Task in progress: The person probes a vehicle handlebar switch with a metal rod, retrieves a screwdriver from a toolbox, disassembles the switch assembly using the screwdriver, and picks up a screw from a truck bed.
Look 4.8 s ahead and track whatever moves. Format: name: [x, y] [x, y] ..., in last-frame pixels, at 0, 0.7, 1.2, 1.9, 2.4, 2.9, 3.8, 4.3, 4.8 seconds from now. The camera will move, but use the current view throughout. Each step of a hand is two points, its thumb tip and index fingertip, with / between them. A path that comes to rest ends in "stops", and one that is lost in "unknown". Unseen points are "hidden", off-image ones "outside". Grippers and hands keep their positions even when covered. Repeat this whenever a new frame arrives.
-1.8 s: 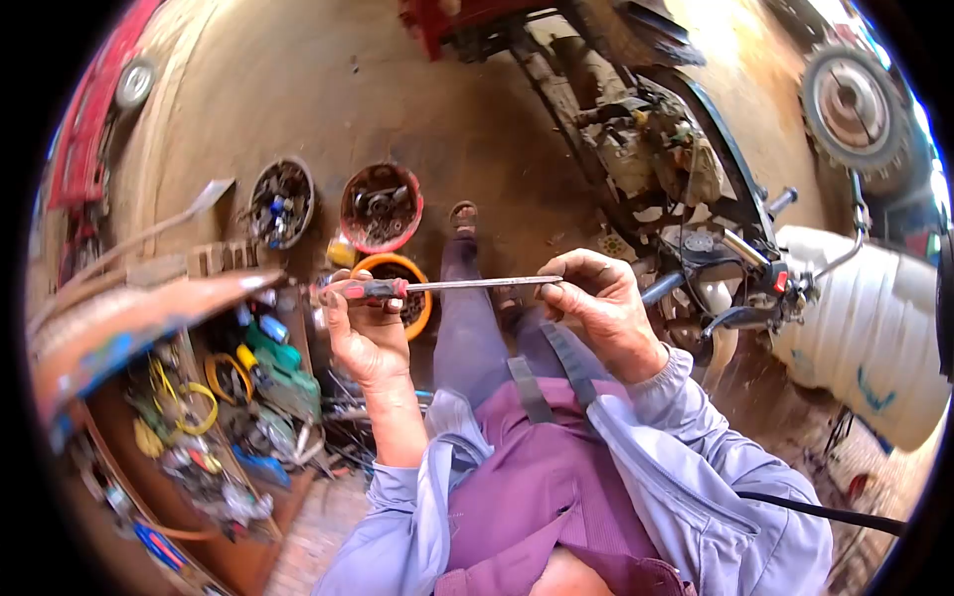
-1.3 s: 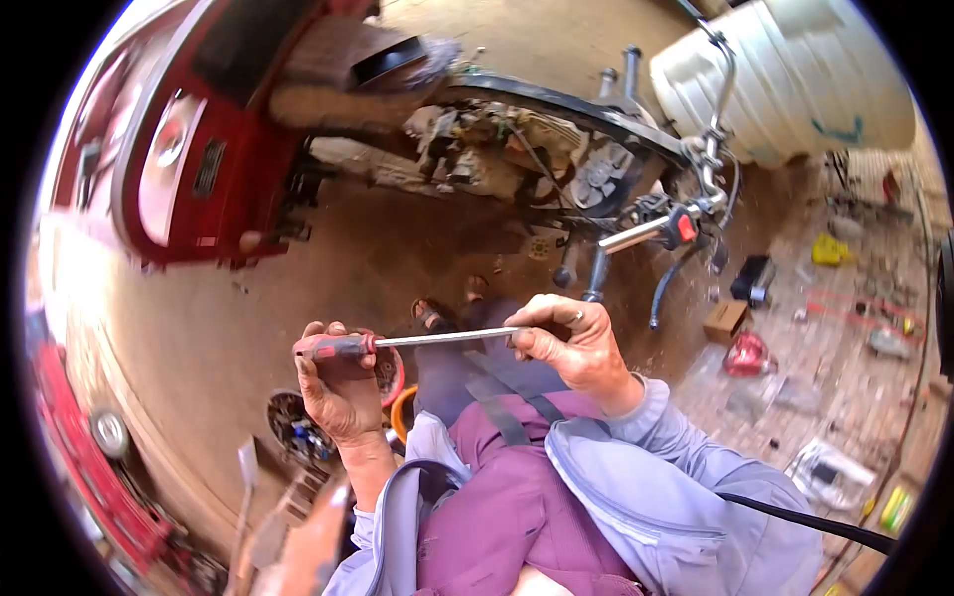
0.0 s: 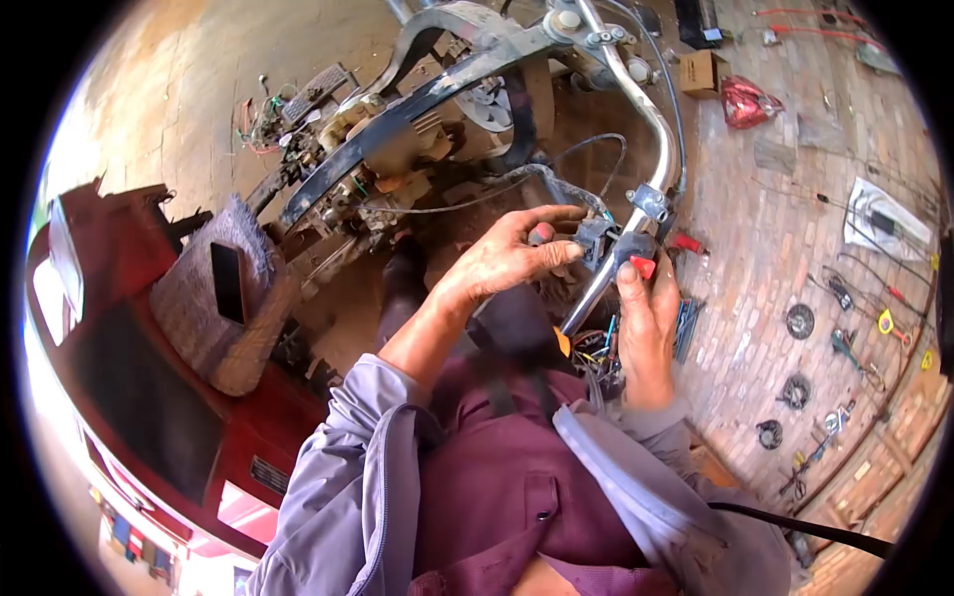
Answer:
red-handled screwdriver: [540, 238] [536, 268] [539, 266] [481, 198] [477, 202] [461, 196] [444, 171] [469, 207] [480, 193]
left hand: [582, 253]/[580, 220] [592, 280]/[583, 225] [575, 271]/[571, 223] [384, 131]/[402, 148] [374, 141]/[395, 154] [352, 145]/[369, 158] [342, 119]/[352, 150] [373, 155]/[379, 171] [398, 134]/[410, 145]
right hand: [627, 264]/[631, 239] [628, 260]/[616, 225] [602, 266]/[612, 229] [604, 272]/[616, 230] stops

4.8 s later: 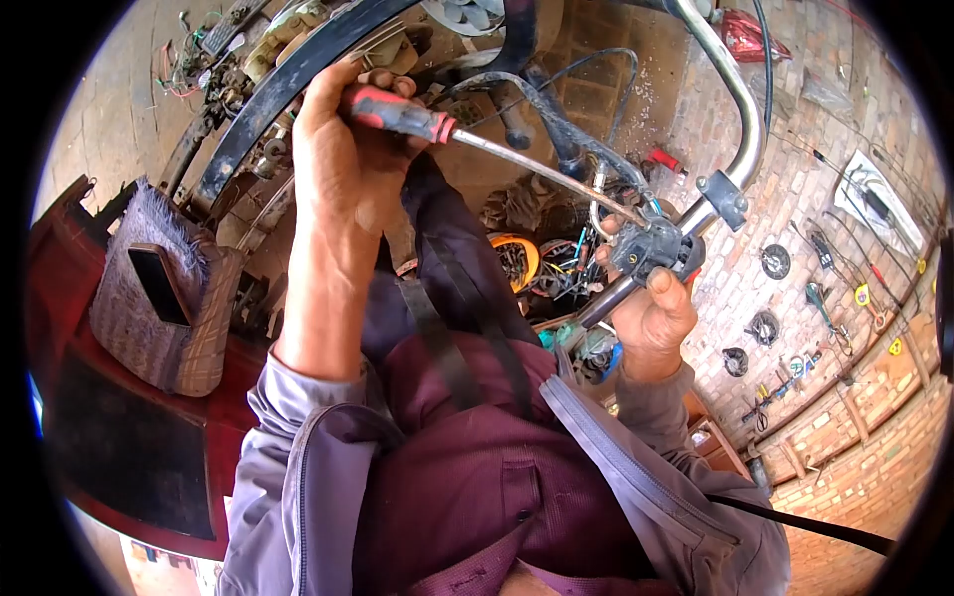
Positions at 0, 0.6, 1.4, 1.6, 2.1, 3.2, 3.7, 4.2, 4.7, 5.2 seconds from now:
red-handled screwdriver: [480, 143] [477, 140] [474, 146] [475, 144] [477, 155] [488, 176] [492, 173] [493, 170] [485, 173] [494, 162]
left hand: [348, 59]/[368, 74] [357, 68]/[374, 79] [337, 98]/[350, 67] [334, 102]/[355, 58] [355, 78]/[367, 95] [401, 148]/[407, 144] [418, 196]/[421, 155] [418, 168]/[421, 151] [411, 197]/[413, 142] [414, 155]/[426, 140]
right hand: [656, 273]/[657, 200] [655, 272]/[656, 196] [657, 272]/[647, 209] [654, 274]/[648, 207] [652, 271]/[654, 202] [724, 271]/[662, 207] [718, 250]/[659, 203] [707, 250]/[654, 207] stops

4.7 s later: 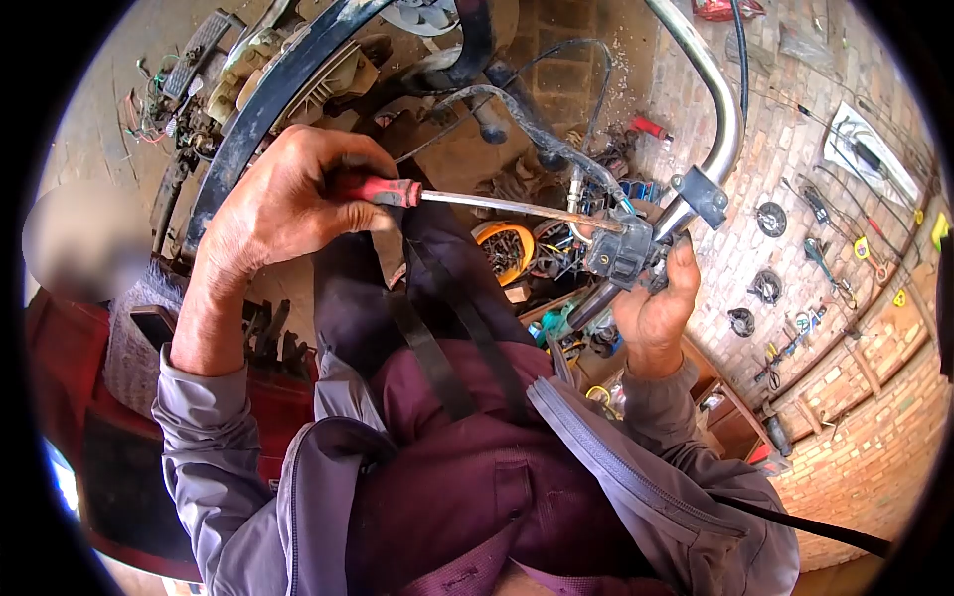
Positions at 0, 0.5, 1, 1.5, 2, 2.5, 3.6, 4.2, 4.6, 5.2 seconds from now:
red-handled screwdriver: [455, 198] [462, 187] [459, 183] [462, 191] [468, 202] [461, 218] [458, 226] [467, 218] [464, 231] [452, 227]
black handlebar switch assembly with red button: [628, 252] [627, 255] [627, 258] [626, 259] [633, 261] [630, 268] [627, 270] stops
left hand: [386, 235]/[379, 178] [380, 197]/[391, 174] [372, 186]/[389, 152] [393, 202]/[386, 173] [396, 214]/[388, 189] [386, 221]/[381, 203] [354, 231]/[369, 193] [352, 224]/[388, 177] [370, 222]/[378, 210] [354, 274]/[357, 205]
right hand: [680, 245]/[634, 202] [688, 247]/[632, 201] [681, 246]/[627, 204] [685, 251]/[637, 204] [695, 245]/[635, 199] [691, 243]/[628, 204] [674, 246]/[626, 217] [680, 245]/[616, 210] stops

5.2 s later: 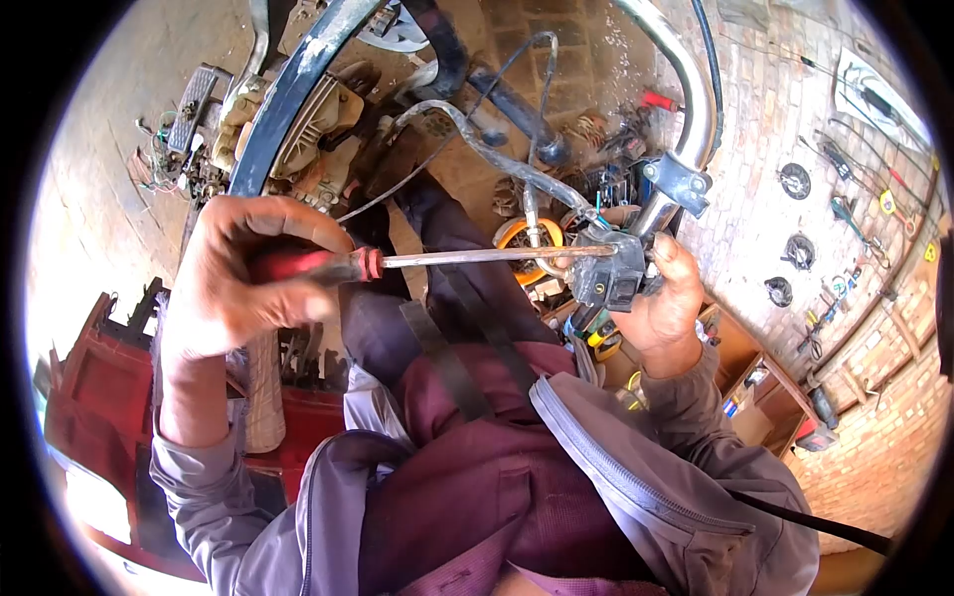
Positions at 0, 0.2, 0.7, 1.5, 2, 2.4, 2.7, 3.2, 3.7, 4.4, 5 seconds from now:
red-handled screwdriver: [422, 259] [422, 261] [429, 252] [429, 253] [430, 245] [434, 253] [434, 252] [433, 252] [438, 254] [457, 237] [454, 240]
left hand: [340, 315]/[335, 254] [287, 261]/[335, 242] [343, 286]/[338, 240] [353, 278]/[338, 236] [359, 264]/[358, 226] [362, 280]/[363, 250] [365, 277]/[371, 232] [375, 268]/[394, 234] [403, 271]/[414, 237] [419, 250]/[436, 225] [442, 249]/[454, 221]
right hand: [665, 237]/[602, 208] [662, 240]/[604, 212] [652, 243]/[607, 217] stops

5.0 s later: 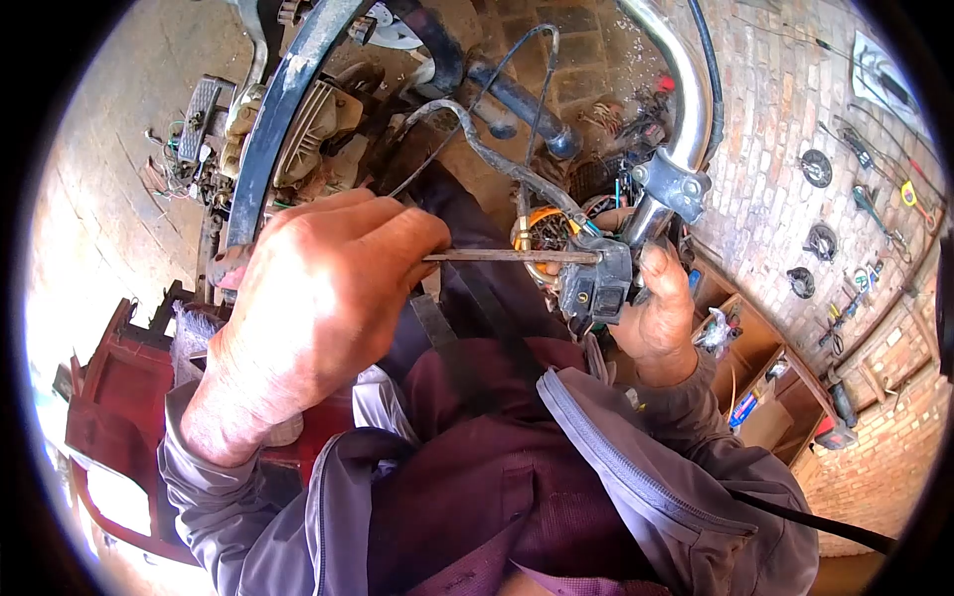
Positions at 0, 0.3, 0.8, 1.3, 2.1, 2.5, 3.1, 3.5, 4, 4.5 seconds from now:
red-handled screwdriver: [429, 256] [437, 258] [418, 253] [418, 252] [413, 249] [407, 233] [403, 238] [404, 245] [414, 252] [418, 245]
left hand: [419, 266]/[428, 239] [424, 273]/[441, 242] [451, 265]/[464, 234] [461, 265]/[469, 238] [479, 266]/[502, 229] [497, 254]/[505, 230] [512, 260]/[527, 238] [513, 266]/[523, 244] [522, 272]/[534, 245] [531, 263]/[535, 245]

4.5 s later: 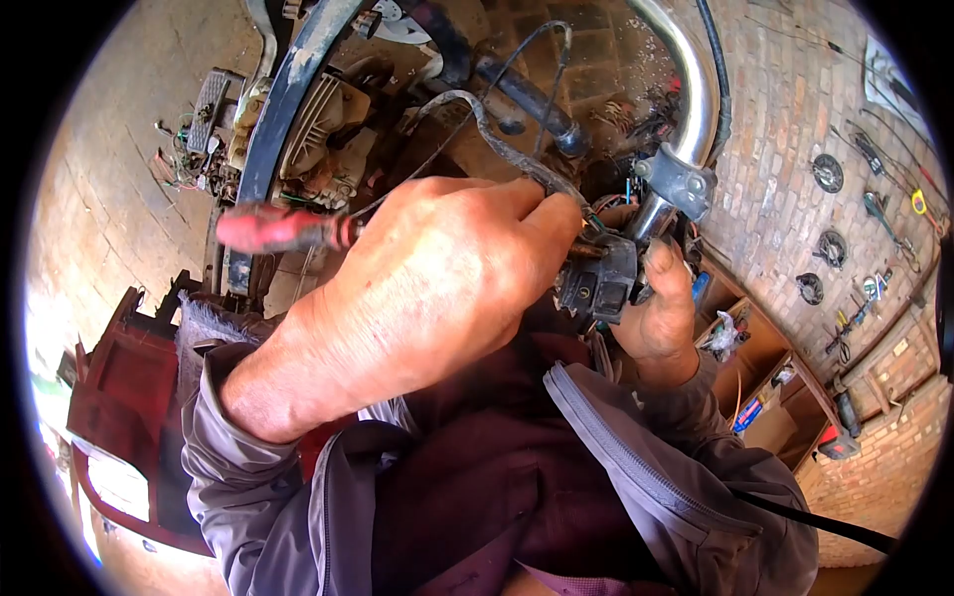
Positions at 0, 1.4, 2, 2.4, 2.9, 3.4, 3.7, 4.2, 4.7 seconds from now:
red-handled screwdriver: [414, 237] [410, 228] [416, 234] [412, 217] [410, 215] [411, 218] [415, 228] [411, 225] [421, 234]
left hand: [528, 258]/[532, 239] [491, 252]/[521, 223] [518, 261]/[528, 234] [524, 251]/[529, 228] [519, 253]/[537, 223] [519, 260]/[524, 239] [531, 257]/[540, 230] [530, 252]/[541, 229] [538, 263]/[542, 237]
right hand: [651, 250]/[605, 209] [652, 252]/[604, 207] [650, 250]/[607, 202] [642, 252]/[601, 203] [649, 250]/[604, 202] [648, 248]/[606, 201] [649, 252]/[605, 201] [648, 251]/[609, 202] [694, 227]/[614, 199]

